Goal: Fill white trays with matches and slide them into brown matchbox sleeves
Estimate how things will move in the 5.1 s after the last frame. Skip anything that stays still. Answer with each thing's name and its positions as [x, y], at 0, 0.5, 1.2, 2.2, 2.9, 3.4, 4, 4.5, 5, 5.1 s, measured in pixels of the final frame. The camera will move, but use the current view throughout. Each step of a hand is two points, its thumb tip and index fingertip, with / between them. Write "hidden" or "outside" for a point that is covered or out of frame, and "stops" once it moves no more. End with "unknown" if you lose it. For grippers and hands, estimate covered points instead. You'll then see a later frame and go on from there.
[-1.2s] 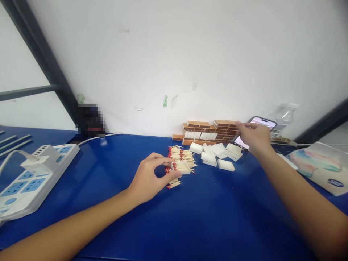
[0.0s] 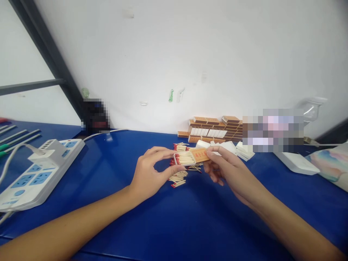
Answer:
white tray filled with matches: [185, 158] [184, 160] [180, 164] hidden hidden hidden hidden hidden hidden hidden
brown matchbox sleeve: [201, 155] [196, 156] [189, 162] [175, 148] [173, 134] stops
white matchbox tray: hidden hidden [218, 157] [218, 157] [218, 157] [217, 157] [204, 161] [190, 179] stops
left hand: [183, 167]/[178, 154] [184, 171]/[178, 156] [187, 173]/[181, 159] [174, 154]/[171, 145] [172, 136]/[166, 135] [172, 155]/[170, 154] [189, 179]/[186, 161] [193, 190]/[189, 174] stops
right hand: [206, 150]/[204, 155] [203, 154]/[194, 145] [196, 161]/[187, 149] [199, 161]/[199, 176] [200, 159]/[203, 170] [225, 155]/[226, 156] [209, 167]/[211, 171] [201, 167]/[197, 166] [195, 164]/[193, 164] [194, 164]/[195, 166]

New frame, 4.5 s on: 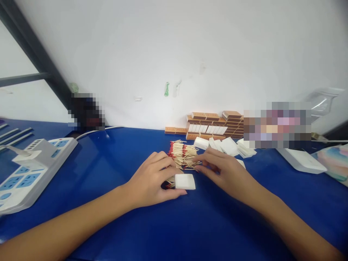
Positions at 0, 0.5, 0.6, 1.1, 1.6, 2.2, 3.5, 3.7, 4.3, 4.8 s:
white matchbox tray: [185, 181] [187, 184] [186, 184] [182, 173] [180, 168] [184, 172] stops
small bunch of matches: hidden hidden hidden [194, 159] [201, 156] [186, 170] [183, 171] hidden hidden hidden
left hand: [188, 193]/[184, 175] [189, 195]/[186, 177] [189, 194]/[186, 176] [185, 183]/[181, 168] [183, 179]/[178, 161] [185, 184]/[179, 163] stops
right hand: [197, 167]/[193, 166] [192, 163]/[190, 163] [191, 163]/[192, 165] [196, 161]/[197, 165] [207, 156]/[204, 159] [193, 171]/[189, 172] [196, 170]/[189, 170] [205, 160]/[202, 162] [198, 170]/[200, 174] [204, 163]/[197, 158]

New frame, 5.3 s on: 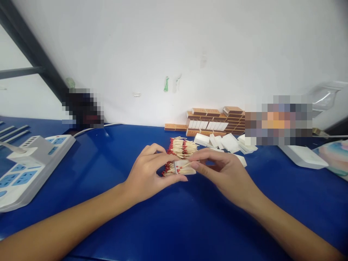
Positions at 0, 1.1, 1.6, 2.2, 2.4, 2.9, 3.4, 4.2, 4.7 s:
white matchbox tray: [185, 167] [182, 167] [180, 158] [178, 161] [179, 162] [186, 171] [185, 169] [182, 164] [185, 175]
small bunch of matches: hidden hidden hidden [192, 164] [200, 159] [187, 169] [186, 172] hidden hidden
left hand: [186, 179]/[179, 159] [182, 175]/[177, 159] [179, 166]/[173, 151] [180, 168]/[174, 153] [180, 170]/[174, 155] [186, 182]/[181, 161] [187, 181]/[180, 160] [185, 176]/[178, 158] [189, 189]/[183, 168]
right hand: [191, 162]/[189, 162] [199, 158]/[200, 161] [201, 157]/[200, 160] [196, 163]/[198, 167] [206, 157]/[207, 161] [194, 166]/[194, 168] [193, 169]/[192, 172] [194, 169]/[187, 166] [189, 179]/[185, 180]

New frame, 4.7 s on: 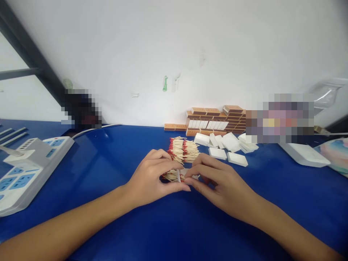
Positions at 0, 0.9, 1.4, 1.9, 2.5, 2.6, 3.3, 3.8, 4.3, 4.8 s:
white matchbox tray: [186, 175] [185, 176] [187, 175] [187, 174] [187, 174] [187, 174] [186, 175] [186, 172] [185, 168] [184, 165]
left hand: [190, 189]/[184, 169] [190, 191]/[184, 169] [189, 190]/[183, 166] [189, 188]/[183, 166] [190, 188]/[183, 165] [190, 187]/[183, 164] [189, 189]/[183, 166] [189, 186]/[182, 164] [187, 180]/[179, 159] [185, 176]/[178, 159]
right hand: [190, 179]/[186, 181] [189, 182]/[189, 186] [191, 182]/[189, 178] [192, 177]/[192, 177] [191, 176]/[189, 178] [192, 175]/[191, 177] [194, 177]/[191, 179] [195, 176]/[192, 180] [203, 166]/[200, 170] [202, 174]/[202, 175]

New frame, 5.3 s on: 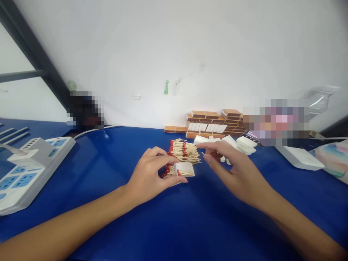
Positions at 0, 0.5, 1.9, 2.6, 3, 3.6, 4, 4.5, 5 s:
right hand: [206, 156]/[198, 150] [198, 159]/[198, 161] [193, 164]/[193, 165] [195, 168]/[199, 171] [195, 169]/[198, 173] [194, 171]/[198, 175] [203, 159]/[203, 164] [192, 170]/[191, 173] [197, 168]/[194, 171]

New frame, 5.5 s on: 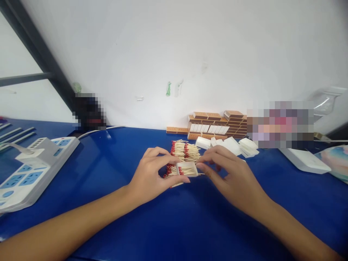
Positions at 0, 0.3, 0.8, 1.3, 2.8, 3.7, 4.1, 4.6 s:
white matchbox tray: [187, 169] [183, 163] [184, 166] [185, 166] [179, 158] [180, 158] [181, 159] [184, 166]
red-tipped match: hidden hidden hidden hidden [187, 176] [182, 195] stops
left hand: [188, 179]/[181, 161] [184, 172]/[176, 156] [185, 175]/[179, 159] [185, 176]/[178, 159] [182, 166]/[173, 153] [182, 166]/[173, 153] [183, 168]/[174, 154] [185, 175]/[178, 159]
right hand: [201, 162]/[198, 166] [206, 169]/[207, 170] [205, 166]/[207, 171] [199, 168]/[199, 171] [190, 171]/[196, 176] [199, 172]/[201, 177] [198, 167]/[194, 168] [201, 165]/[204, 169]

